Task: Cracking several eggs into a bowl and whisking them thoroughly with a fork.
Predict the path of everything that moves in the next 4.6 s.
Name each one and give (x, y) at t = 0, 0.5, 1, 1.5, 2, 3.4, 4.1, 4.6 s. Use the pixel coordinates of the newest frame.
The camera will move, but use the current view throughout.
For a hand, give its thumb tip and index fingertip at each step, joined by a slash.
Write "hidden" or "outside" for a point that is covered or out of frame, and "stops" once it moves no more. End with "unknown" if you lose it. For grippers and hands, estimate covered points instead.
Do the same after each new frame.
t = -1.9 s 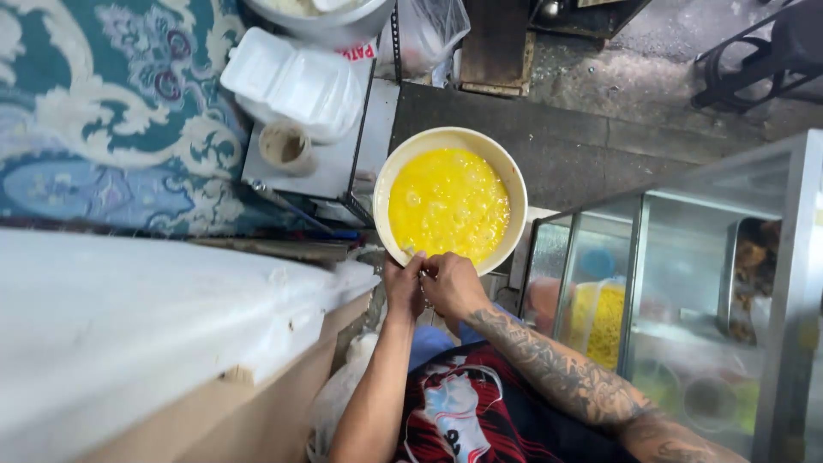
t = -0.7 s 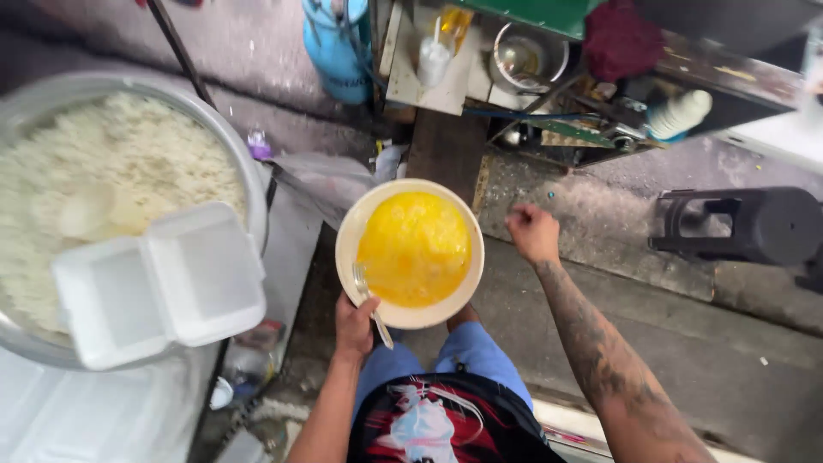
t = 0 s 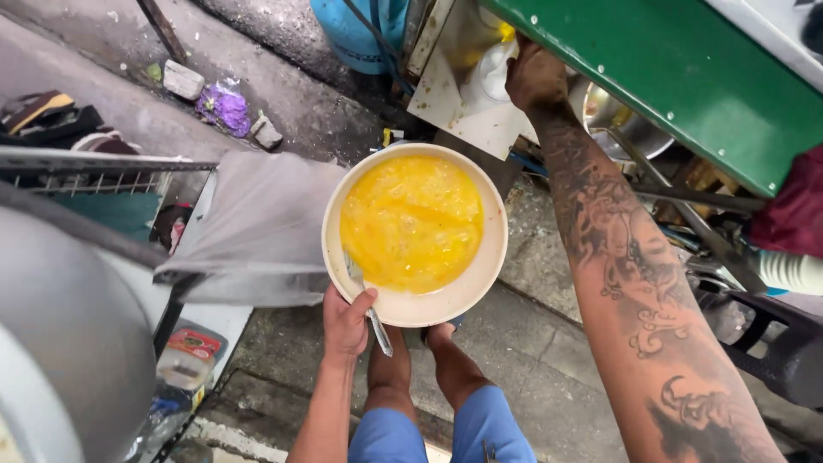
cream bowl of eggs: (414, 235) (417, 203) (425, 188) (425, 176) (430, 169) (617, 413) outside outside
metal fork: (368, 305) (373, 264) (381, 241) (382, 229) (391, 229) (570, 393) (598, 423) (571, 435)
small white salt spoon: (515, 107) (511, 86) (505, 86) (523, 76) (522, 89) hidden hidden hidden
left hand: (376, 289)/(361, 257) (382, 251)/(368, 224) (394, 234)/(377, 207) (392, 222)/(377, 199) (399, 219)/(380, 196) (555, 455)/(520, 390) outside/(552, 430) outside/(536, 442)
right hand: (508, 60)/(527, 25) (531, 89)/(532, 93) (524, 97)/(518, 95) (550, 101)/(544, 95) (514, 135)/(523, 127) (603, 437)/(586, 431) outside/(602, 442) (604, 461)/(580, 452)

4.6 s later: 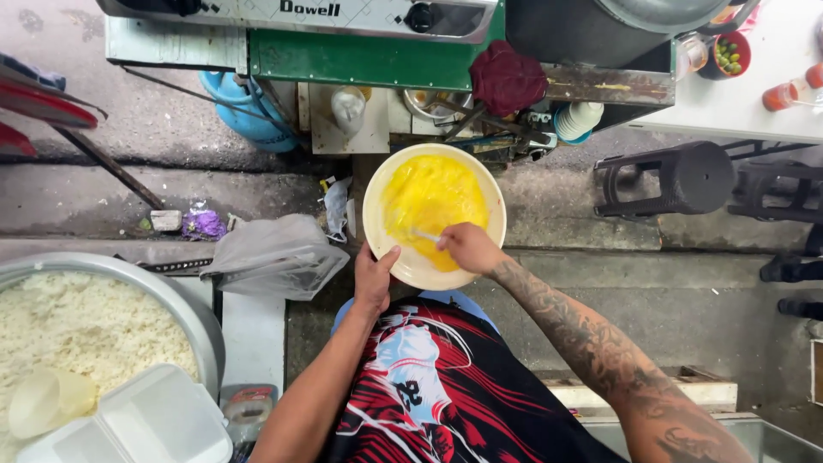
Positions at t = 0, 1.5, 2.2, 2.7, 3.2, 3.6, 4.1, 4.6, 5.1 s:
cream bowl of eggs: (433, 216) (395, 227) (404, 231) (400, 233) stops
metal fork: (426, 235) (450, 246) (450, 238) (450, 233) (455, 205) (463, 228) (443, 192) (436, 199) (444, 224)
left hand: (404, 243)/(389, 231) (352, 263)/(350, 233) (360, 264)/(360, 236) (355, 264)/(356, 236) (353, 265)/(354, 238) (352, 264)/(352, 235) (353, 262)/(355, 236) (357, 265)/(359, 238) (357, 267)/(358, 241)
right hand: (443, 237)/(438, 244) (466, 241)/(467, 250) (462, 235)/(462, 241) (468, 225)/(467, 230) (484, 205)/(485, 211) (482, 221)/(478, 227) (464, 189)/(466, 199) (448, 200)/(451, 205) (459, 217)/(461, 223)

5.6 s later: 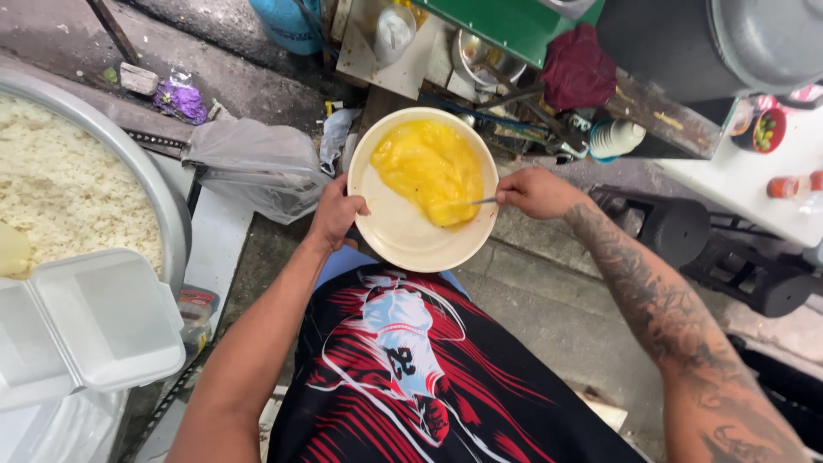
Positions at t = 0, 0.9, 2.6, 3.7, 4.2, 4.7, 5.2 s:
cream bowl of eggs: (423, 189) (324, 313) outside outside outside outside outside
metal fork: (478, 202) (326, 283) outside outside outside outside outside
left hand: (371, 212)/(375, 182) (326, 376)/(309, 356) outside outside outside outside outside
right hand: (497, 195)/(494, 202) (347, 280)/(345, 277) outside outside outside outside outside

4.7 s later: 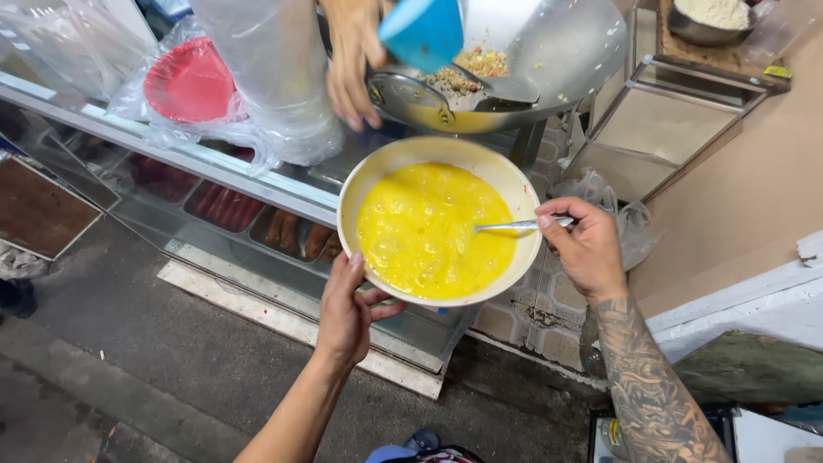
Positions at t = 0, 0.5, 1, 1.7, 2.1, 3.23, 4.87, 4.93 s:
metal fork: (521, 225) (515, 226) (499, 225) (415, 222) (397, 234) (429, 181) (599, 243) (653, 279)
left hand: (353, 253)/(362, 243) (342, 289)/(299, 257) (372, 281)/(321, 246) (311, 311)/(292, 292) (321, 273)/(312, 255) (416, 121)/(413, 121) unknown
right hand: (539, 215)/(537, 207) (536, 218)/(534, 209) (536, 217)/(532, 206) (441, 209)/(439, 206) (401, 221)/(396, 228) (420, 177)/(416, 173) (582, 267)/(582, 270) (638, 320)/(637, 332)

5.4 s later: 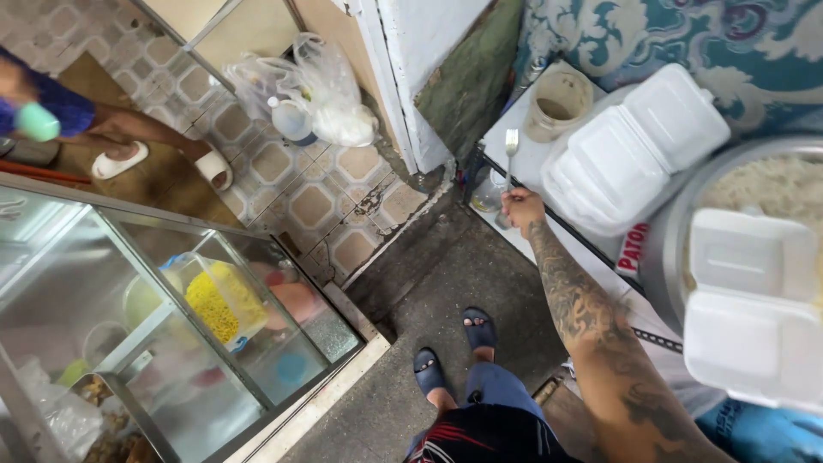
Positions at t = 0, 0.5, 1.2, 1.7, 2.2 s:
metal fork: (511, 161) hidden hidden (567, 166) hidden
plastic cup of brown seasoning: (559, 100) (559, 100) (520, 127) (578, 425) outside
right hand: (503, 197)/(503, 196) (538, 145)/(527, 149) (516, 166)/(506, 173) (567, 445)/(566, 447) outside

